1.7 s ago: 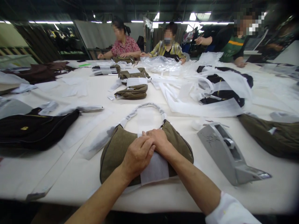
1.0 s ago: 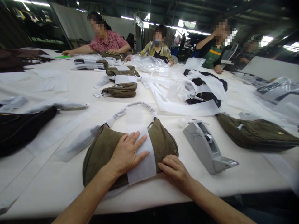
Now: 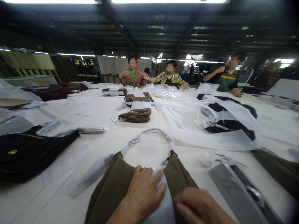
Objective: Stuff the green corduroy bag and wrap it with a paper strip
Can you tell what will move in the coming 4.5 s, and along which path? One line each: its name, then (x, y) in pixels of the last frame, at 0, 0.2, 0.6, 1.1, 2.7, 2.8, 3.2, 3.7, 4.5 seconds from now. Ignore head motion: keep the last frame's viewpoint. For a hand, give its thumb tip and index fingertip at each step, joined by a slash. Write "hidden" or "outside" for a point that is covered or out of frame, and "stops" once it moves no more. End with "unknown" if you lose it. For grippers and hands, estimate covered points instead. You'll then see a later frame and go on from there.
green corduroy bag: (145, 199) (148, 196) (148, 192) (150, 195) (146, 212) (147, 213) (149, 213) (144, 215) (146, 213)
white paper strip: (163, 205) (164, 201) (163, 196) (162, 202) (156, 207) (156, 208) (156, 212) (146, 208) (151, 212)
left hand: (165, 183)/(164, 173) (165, 183)/(164, 173) (164, 182)/(159, 174) (164, 183)/(159, 175) (155, 180)/(155, 178) (154, 181)/(153, 180) (150, 203)/(156, 184) unknown
right hand: (177, 203)/(175, 207) (160, 140)/(156, 137) (150, 124)/(149, 124) (156, 171)/(153, 173) (162, 163)/(149, 160) (163, 165)/(150, 161) (155, 169)/(142, 169) (156, 213)/(138, 213) outside

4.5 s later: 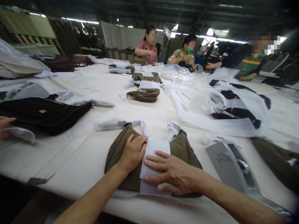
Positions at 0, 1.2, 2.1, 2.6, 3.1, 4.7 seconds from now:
white paper strip: (156, 163) (158, 166) (159, 161) (159, 161) (160, 158) (168, 161)
left hand: (144, 146)/(149, 139) (138, 191)/(145, 190) (167, 170)/(172, 156) (168, 171)/(172, 157) (170, 159)/(170, 147) (169, 171)/(177, 159)
right hand: (161, 193)/(146, 183) (160, 203)/(146, 189) (170, 137)/(170, 139) (172, 149)/(169, 138) (170, 168)/(175, 147) unknown

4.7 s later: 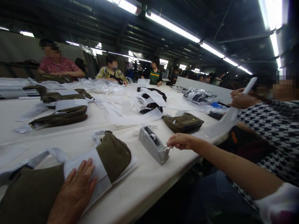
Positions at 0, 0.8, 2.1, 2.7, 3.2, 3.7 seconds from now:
green corduroy bag: (70, 184) (70, 190) (68, 191) (69, 188) (74, 186) (73, 185)
white paper strip: (89, 171) (87, 176) (84, 175) (86, 175) (83, 176) (83, 175)
piece of clear tape: hidden (145, 169) (100, 183) (106, 190) hidden hidden
left hand: (95, 179)/(97, 164) (92, 181)/(93, 167) (92, 183)/(101, 171) (92, 183)/(101, 171) (81, 200)/(80, 182) (61, 212)/(70, 202)

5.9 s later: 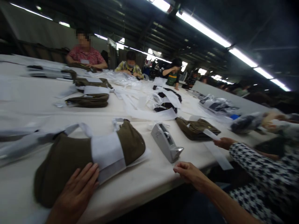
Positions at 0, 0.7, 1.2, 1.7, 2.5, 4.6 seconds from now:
green corduroy bag: (93, 159) (98, 157) (97, 157) (99, 156) (97, 153) (107, 164)
white paper strip: (108, 156) (106, 151) (107, 152) (108, 156) (107, 149) (111, 153)
piece of clear tape: (174, 167) (97, 167) (100, 171) (103, 184) hidden hidden
left hand: (97, 183)/(103, 171) (93, 186)/(101, 173) (94, 185)/(101, 176) (95, 185)/(101, 176) (109, 154)/(106, 142) unknown
right hand: (174, 169)/(177, 172) (95, 169)/(99, 171) (97, 176)/(108, 169) (104, 188)/(112, 187) (119, 154)/(111, 146) (125, 133)/(122, 131)

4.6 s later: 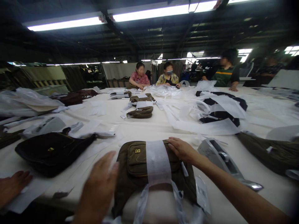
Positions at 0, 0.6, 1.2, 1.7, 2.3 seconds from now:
green corduroy bag: (155, 171) (153, 166) (149, 156) (147, 159) hidden
white paper strip: (158, 162) (159, 159) (157, 156) (156, 156) hidden
right hand: (170, 145)/(166, 142) (159, 140)/(163, 145) (133, 141)/(136, 145) (139, 134)/(140, 138) unknown

